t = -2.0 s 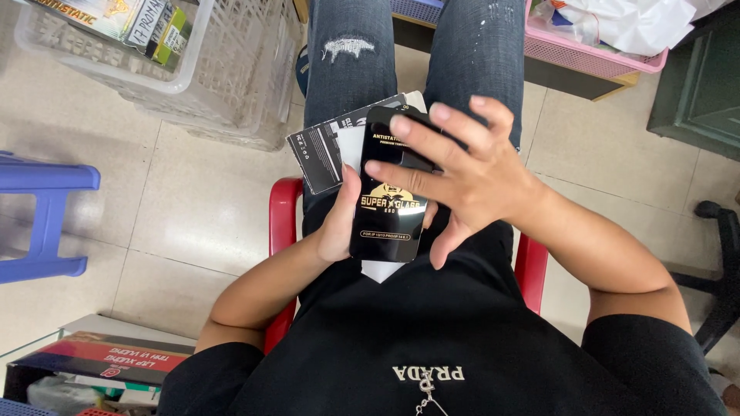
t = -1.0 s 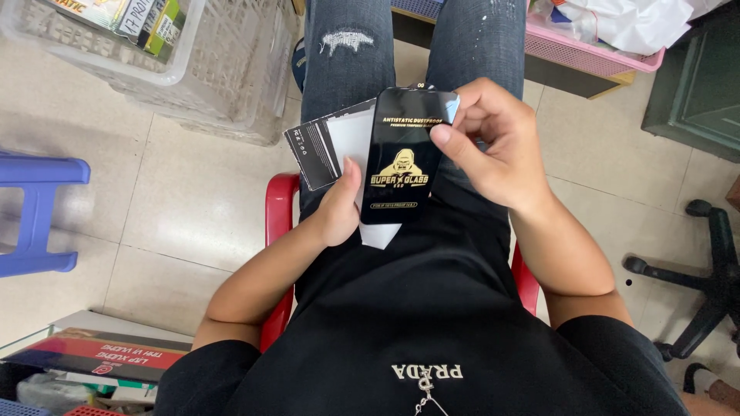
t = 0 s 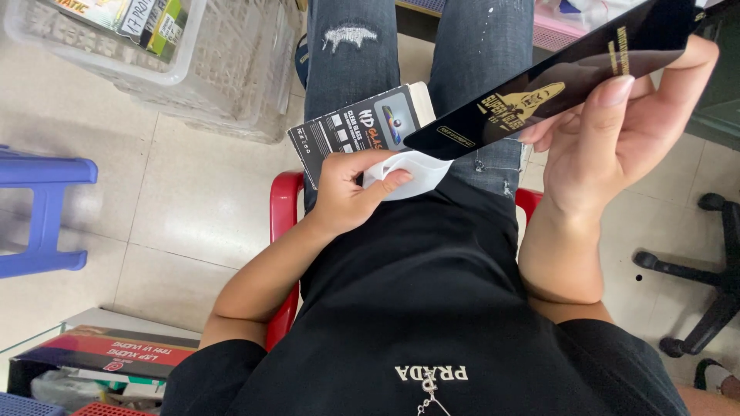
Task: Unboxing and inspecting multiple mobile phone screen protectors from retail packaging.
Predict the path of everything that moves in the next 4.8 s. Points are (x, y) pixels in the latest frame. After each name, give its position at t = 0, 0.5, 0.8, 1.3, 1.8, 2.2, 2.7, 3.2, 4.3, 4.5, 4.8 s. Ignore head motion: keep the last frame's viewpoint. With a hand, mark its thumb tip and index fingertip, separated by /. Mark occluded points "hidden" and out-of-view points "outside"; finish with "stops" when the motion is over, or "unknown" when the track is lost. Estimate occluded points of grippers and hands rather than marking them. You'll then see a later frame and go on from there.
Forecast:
black Super Glass screen protector: (549, 83) (522, 119) (511, 125) (504, 234) (500, 234) (480, 200) (461, 157) (453, 176) hidden hidden hidden
white paper sleeve: (409, 174) (417, 177) (418, 179) (405, 189) (400, 189) (406, 179) (402, 169) (414, 178) (476, 111) (487, 116) (550, 91)
black HD Glass box: (361, 132) (361, 132) (361, 132) (361, 132) (361, 132) (361, 132) (361, 132) (361, 132) (361, 132) (361, 132) (376, 124)
left hand: (406, 175)/(407, 161) (410, 179)/(407, 169) (408, 180)/(407, 162) (403, 186)/(408, 172) (394, 194)/(399, 183) (403, 201)/(403, 175) (398, 176)/(402, 157) (411, 188)/(413, 165) (471, 99)/(476, 80) (456, 108)/(471, 76) (400, 155)/(395, 68)
right hand: (616, 83)/(626, 64) (591, 123)/(628, 91) (567, 125)/(605, 98) (580, 213)/(591, 176) (556, 227)/(556, 210) (532, 215)/(539, 171) (479, 160)/(461, 136) (441, 180)/(426, 159) (510, 117)/(526, 91) (529, 111)/(542, 101) (637, 64)/(634, 70)

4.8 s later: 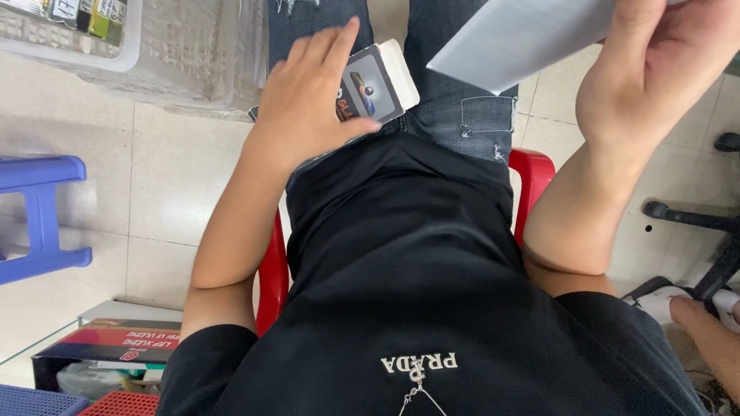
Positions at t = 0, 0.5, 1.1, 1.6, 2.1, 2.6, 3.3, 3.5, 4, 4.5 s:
white paper sleeve: (532, 32) (549, 55) (496, 81) (433, 246) (530, 195) (503, 159) (378, 204) (362, 162) (343, 147) (343, 155)
black HD Glass box: (341, 95) (332, 108) (367, 151) (379, 157) (378, 153) (377, 154) (369, 153) (372, 152) (368, 132) (365, 135)
left hand: (374, 126)/(353, 26) (346, 111)/(322, 69) (355, 164)/(340, 163) (353, 171)/(328, 173) (348, 167)/(342, 163) (357, 173)/(350, 173) (354, 171)/(338, 173) (354, 168)/(320, 167) (362, 158)/(316, 148) (364, 160)/(322, 144)
right hand: outside outside outside (443, 235)/(421, 187) (615, 193)/(610, 167) (546, 159)/(581, 122) (385, 197)/(380, 173) (365, 182)/(356, 139) (360, 143)/(353, 124) (359, 156)/(355, 139)

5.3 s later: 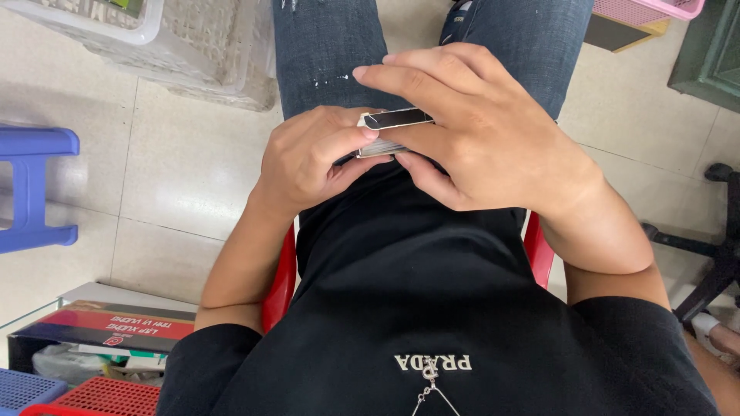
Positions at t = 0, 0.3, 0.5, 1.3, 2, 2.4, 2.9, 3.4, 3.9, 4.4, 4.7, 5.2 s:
black HD Glass box: (395, 132) (401, 127) (407, 126) (394, 166) (395, 166) (393, 164) (403, 150) (392, 148) (390, 148) (400, 62) outside outside
left hand: (392, 153)/(366, 127) (389, 151)/(360, 131) (392, 154)/(374, 133) (389, 157)/(391, 88) (397, 160)/(400, 109) (393, 148)/(401, 105) (386, 144)/(380, 101) (379, 139)/(369, 104) (386, 146)/(378, 116) (401, 30)/outside outside outside
right hand: (400, 157)/(382, 133) (441, 116)/(449, 100) (439, 114)/(456, 87) (441, 138)/(416, 109) (426, 152)/(423, 135) (430, 139)/(414, 131) (451, 136)/(448, 116) (436, 149)/(424, 126) (416, 163)/(411, 132) (467, 32)/outside outside outside

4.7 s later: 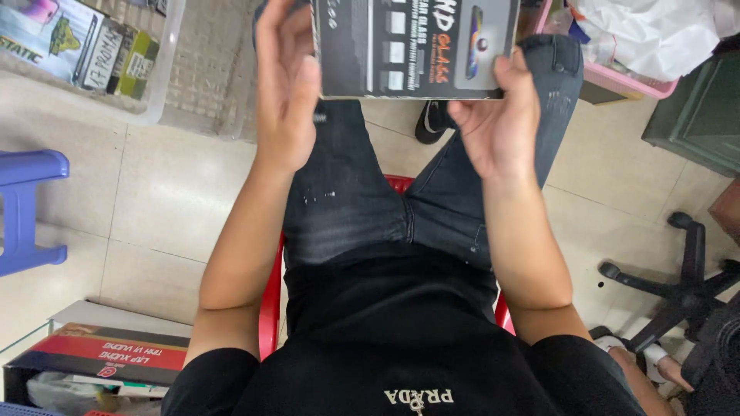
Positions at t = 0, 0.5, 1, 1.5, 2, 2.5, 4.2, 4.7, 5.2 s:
black HD Glass box: (414, 44) outside outside outside outside outside outside outside outside
left hand: (300, 63)/(293, 1) outside outside outside outside outside unknown
right hand: (503, 61)/(484, 45) outside outside outside outside outside outside outside (294, 34)/outside

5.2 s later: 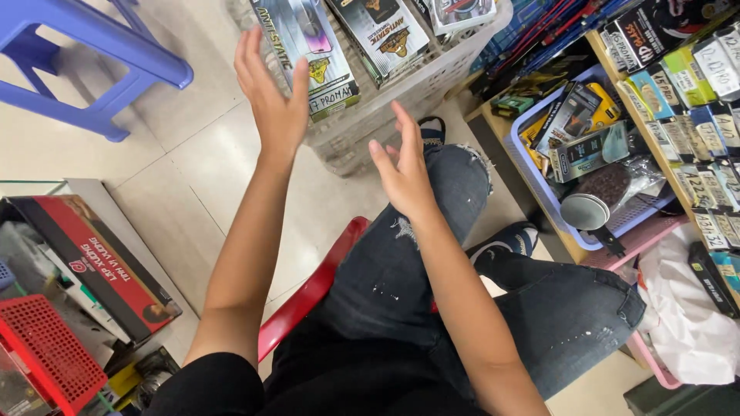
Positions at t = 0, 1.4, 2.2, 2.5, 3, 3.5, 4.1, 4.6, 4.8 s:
silver Anti-Static box: (306, 40) (433, 384) outside outside outside outside outside outside outside
left hand: (310, 64)/(281, 33) (378, 371)/(378, 342) outside outside outside outside/(447, 401) outside/(441, 402) outside/(443, 388) outside/(440, 394)
right hand: (371, 144)/(394, 102) (420, 352)/(428, 340) outside outside outside outside outside outside outside

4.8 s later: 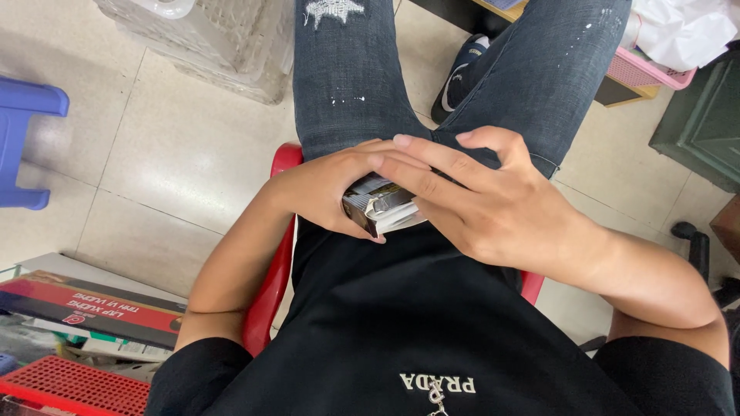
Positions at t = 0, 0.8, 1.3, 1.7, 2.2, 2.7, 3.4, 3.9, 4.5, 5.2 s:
silver Anti-Static box: (386, 203) (396, 196) (395, 209) (350, 147) (372, 111) (450, 80) (454, 110) stops
stack of white sleeves: (398, 217) (458, 232) (605, 203) (480, 184) (453, 164) (463, 168) (478, 148) (422, 182) stops
black screen protector with gold logo: hidden hidden hidden hidden hidden hidden hidden (463, 181) (459, 179) (505, 155)
left hand: (379, 242)/(416, 171) (382, 241)/(429, 170) (372, 247)/(427, 177) (362, 161)/(357, 138) (387, 117)/(387, 32) (417, 140)/(483, 34) (449, 160)/(472, 91) (416, 217)/(457, 133) (418, 214)/(447, 138) (412, 211)/(439, 139)
right hand: (427, 195)/(422, 186) (498, 243)/(524, 246) (697, 143)/(673, 139) (551, 132)/(543, 119) (531, 139)/(520, 123) (540, 151)/(535, 135) (541, 164)/(539, 140) (456, 194)/(474, 173) (459, 177)/(461, 174) (567, 149)/(563, 135)

